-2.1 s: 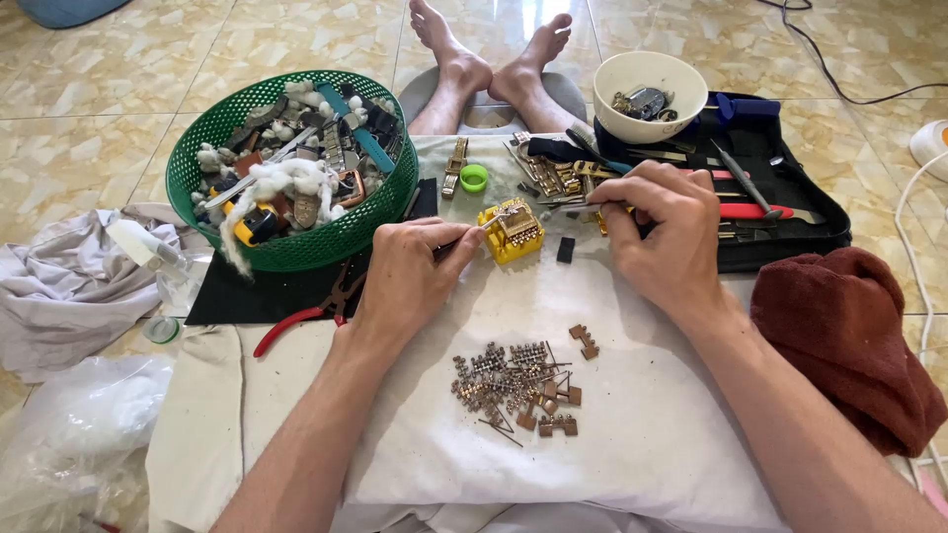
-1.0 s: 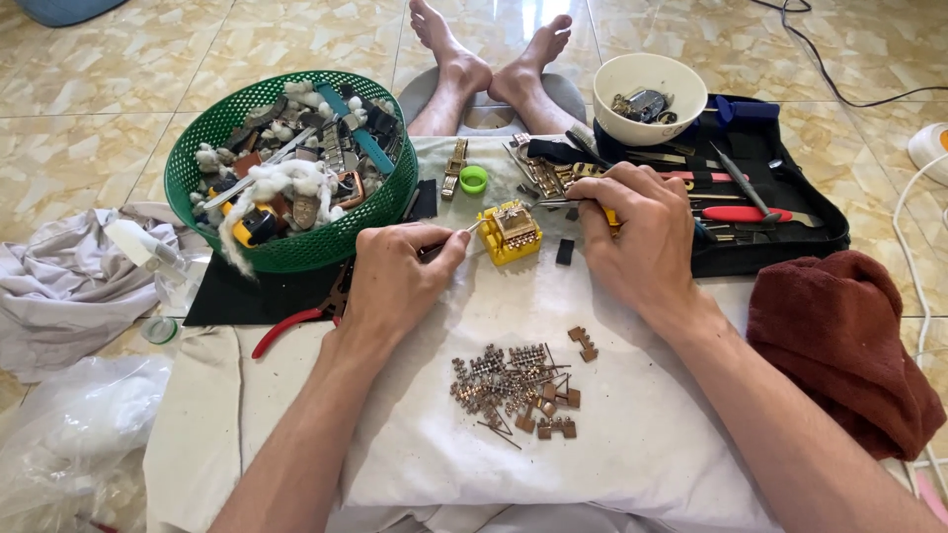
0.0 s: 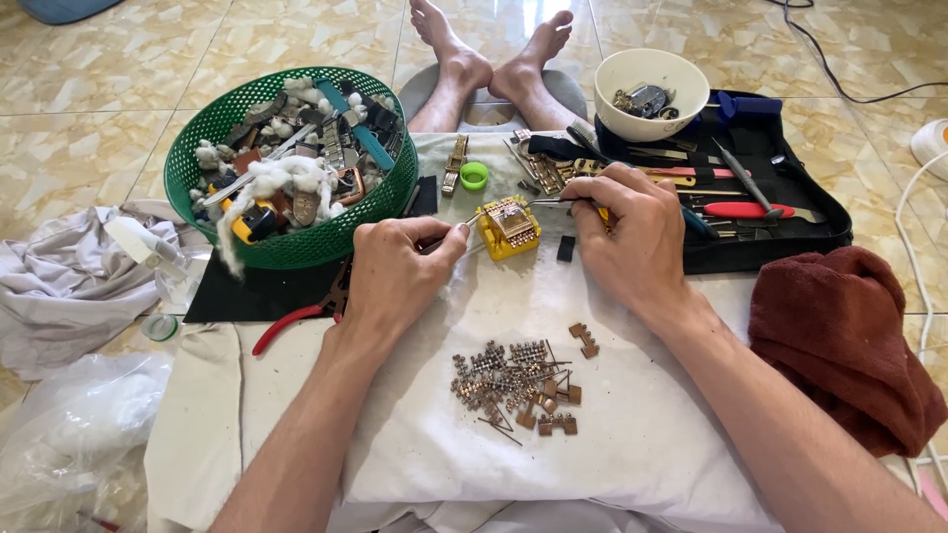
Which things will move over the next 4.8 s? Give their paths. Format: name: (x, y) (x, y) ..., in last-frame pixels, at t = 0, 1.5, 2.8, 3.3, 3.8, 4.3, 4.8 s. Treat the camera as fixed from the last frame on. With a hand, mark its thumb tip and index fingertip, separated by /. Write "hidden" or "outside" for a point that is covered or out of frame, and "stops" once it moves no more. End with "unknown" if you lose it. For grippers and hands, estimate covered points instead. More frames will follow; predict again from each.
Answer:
flat silver tweezers: (464, 225) (465, 243) (443, 197) (442, 199) (448, 195) hidden hidden
left hand: (458, 228)/(461, 230) (466, 237)/(473, 236) (443, 201)/(449, 194) (440, 208)/(442, 201) (449, 199)/(454, 175) (474, 183)/(473, 143) (472, 189)/(466, 162)
right hand: (577, 203)/(564, 197) (563, 195)/(544, 185) (558, 183)/(527, 171) (544, 192)/(515, 176) (552, 192)/(531, 175) (551, 194)/(531, 173) (544, 185)/(532, 160)

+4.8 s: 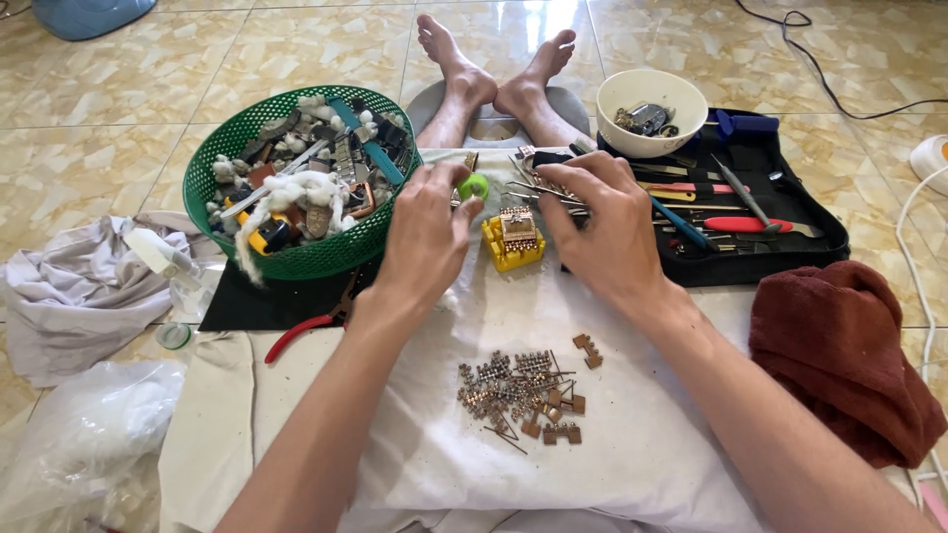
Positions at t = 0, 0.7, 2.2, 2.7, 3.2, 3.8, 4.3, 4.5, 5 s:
small clear vial with green top: (472, 190) (331, 272) (204, 306) (202, 299) (186, 285) (188, 283) stops
clear plastic bottle: (173, 338) (173, 338) (202, 326) (166, 308) (162, 288) (91, 296) (75, 283) (70, 280) (52, 278)
left hand: (477, 200)/(471, 174) (342, 288)/(344, 248) (240, 339)/(198, 313) (210, 329)/(143, 290) (190, 315)/(145, 256) (169, 311)/(128, 249) (158, 303)/(137, 242) (154, 301)/(139, 241) (126, 282)/(141, 237)
right hand: (548, 197)/(536, 173) (351, 297)/(347, 254) (230, 325)/(219, 286) (223, 321)/(219, 279) (196, 309)/(205, 265) (197, 311)/(209, 262) (202, 311)/(216, 265) stops

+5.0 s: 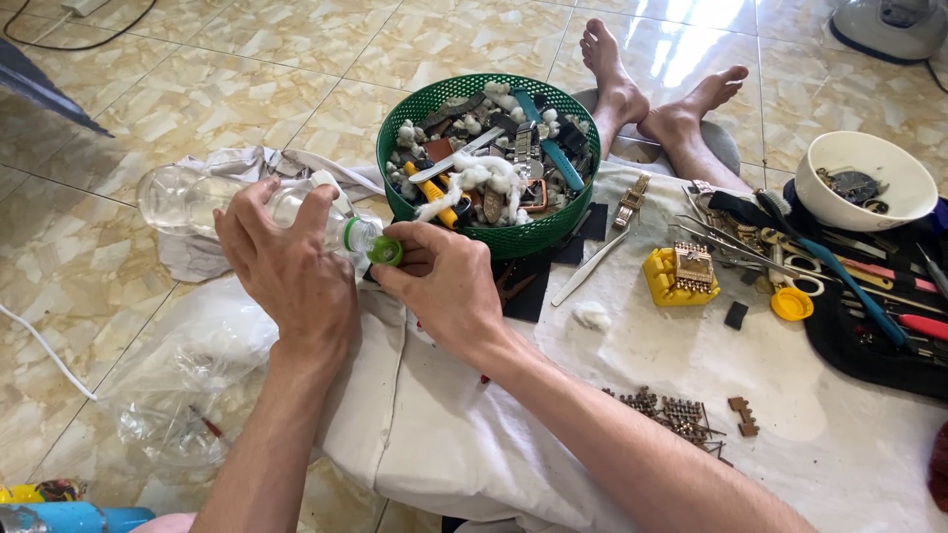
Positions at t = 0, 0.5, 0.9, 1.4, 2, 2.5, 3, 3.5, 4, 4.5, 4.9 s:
small clear vial with green top: (384, 252) (379, 249) (380, 249) (348, 237) (342, 239) stops
clear plastic bottle: (252, 210) (291, 235) (316, 248) (327, 261) stops
left hand: (305, 229)/(331, 191) (328, 254)/(326, 202) (321, 273)/(315, 216) (336, 288)/(328, 233) (342, 286)/(328, 235) (341, 284)/(327, 233) (347, 278)/(327, 235) (360, 261)/(328, 234) (364, 264)/(330, 237) (362, 267)/(331, 236) (351, 281)/(326, 234)
right hand: (373, 274)/(389, 231) (370, 273)/(385, 228) (373, 274)/(385, 230) (345, 259)/(353, 215) (333, 261)/(336, 216) (323, 258)/(329, 216) (321, 254)/(324, 211) (321, 258)/(322, 215) (322, 255)/(323, 212) (328, 258)/(322, 213) (333, 257)/(335, 212)

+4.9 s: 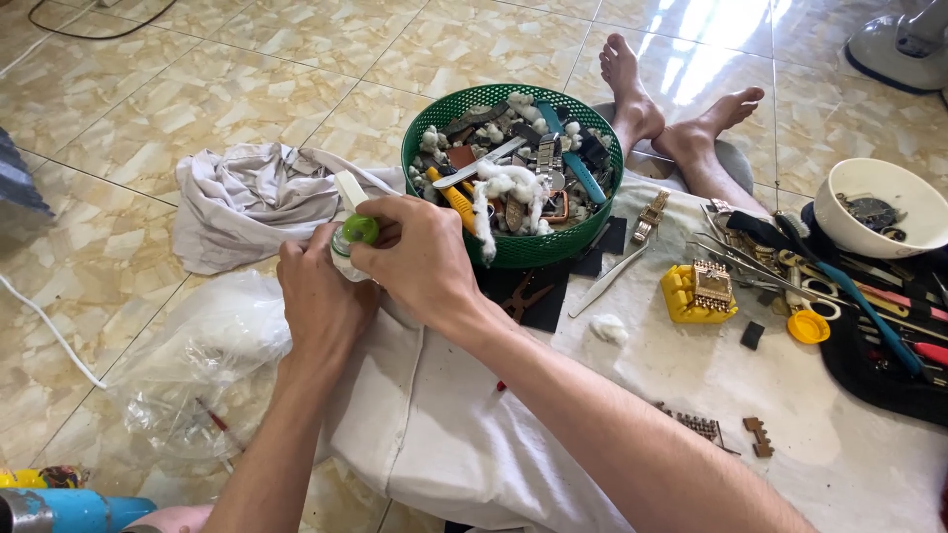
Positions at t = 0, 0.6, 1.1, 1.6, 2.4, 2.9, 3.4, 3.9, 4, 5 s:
small clear vial with green top: (360, 231) (380, 233) (380, 242) (401, 266) (674, 207) (682, 213) (697, 223) stops
clear plastic bottle: (348, 255) (337, 261) (339, 281) stops
left hand: (366, 278)/(345, 230) (365, 281)/(351, 250) (364, 286)/(343, 268) (339, 275)/(280, 229) (558, 228)/(568, 189) (670, 325)/(682, 270) (669, 326)/(678, 283) (662, 313)/(667, 280) (649, 302)/(657, 287) outside
right hand: (354, 253)/(359, 208) (370, 256)/(385, 213) (371, 266)/(386, 224) (396, 293)/(406, 249) (661, 222)/(670, 195) (676, 228)/(692, 203) (773, 245)/(757, 233) (807, 312)/(805, 275) (803, 315)/(797, 278) (782, 340)/(783, 283)

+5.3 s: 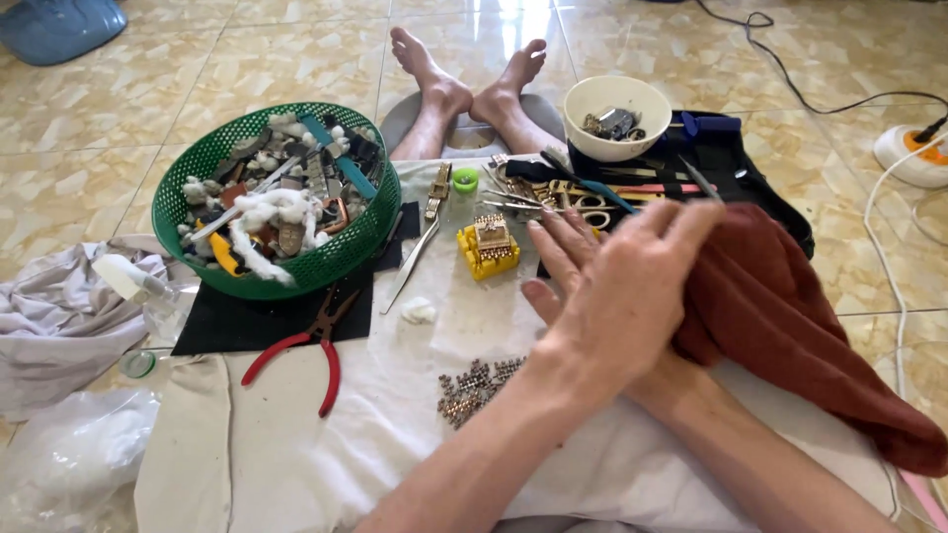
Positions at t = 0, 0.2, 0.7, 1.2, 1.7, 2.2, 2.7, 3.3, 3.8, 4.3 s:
maroon towel: (785, 326) (755, 312) (734, 302) (734, 300) (733, 304) (734, 301) (733, 300) (738, 298) (736, 294) (733, 291)
left hand: (671, 255)/(716, 205) (607, 231)/(636, 203) (569, 241)/(588, 214) (561, 233)/(587, 223) (573, 226)/(602, 229) (578, 245)/(581, 223) (575, 235)/(597, 253) (597, 262)/(605, 256) (579, 243)/(594, 244) (547, 210)/(606, 234)
right hand: (525, 290)/(532, 220) (585, 335)/(580, 299) (566, 323)/(585, 240) (557, 341)/(573, 249) (557, 352)/(550, 304) (556, 349)/(547, 294) (572, 328)/(571, 290) (609, 308)/(588, 288) (609, 316)/(592, 286) (565, 353)/(561, 270)

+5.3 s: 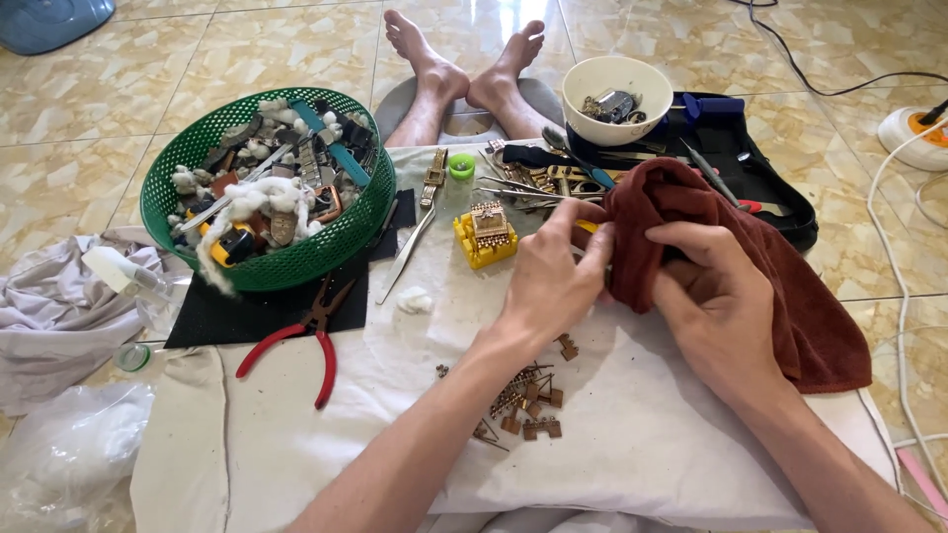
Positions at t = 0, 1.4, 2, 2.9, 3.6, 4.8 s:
maroon towel: (748, 271) (748, 273) (745, 270) (764, 280) (785, 284) (771, 284)
left hand: (604, 234)/(604, 221) (656, 274)/(636, 214) (641, 266)/(648, 221) (644, 307)/(699, 247) (658, 254)/(580, 237) (509, 274)/(469, 178)
right hand: (656, 277)/(655, 233) (693, 247)/(647, 207) (694, 238)/(639, 234) (645, 322)/(634, 302) (560, 314)/(547, 261) (525, 249)/(506, 209)

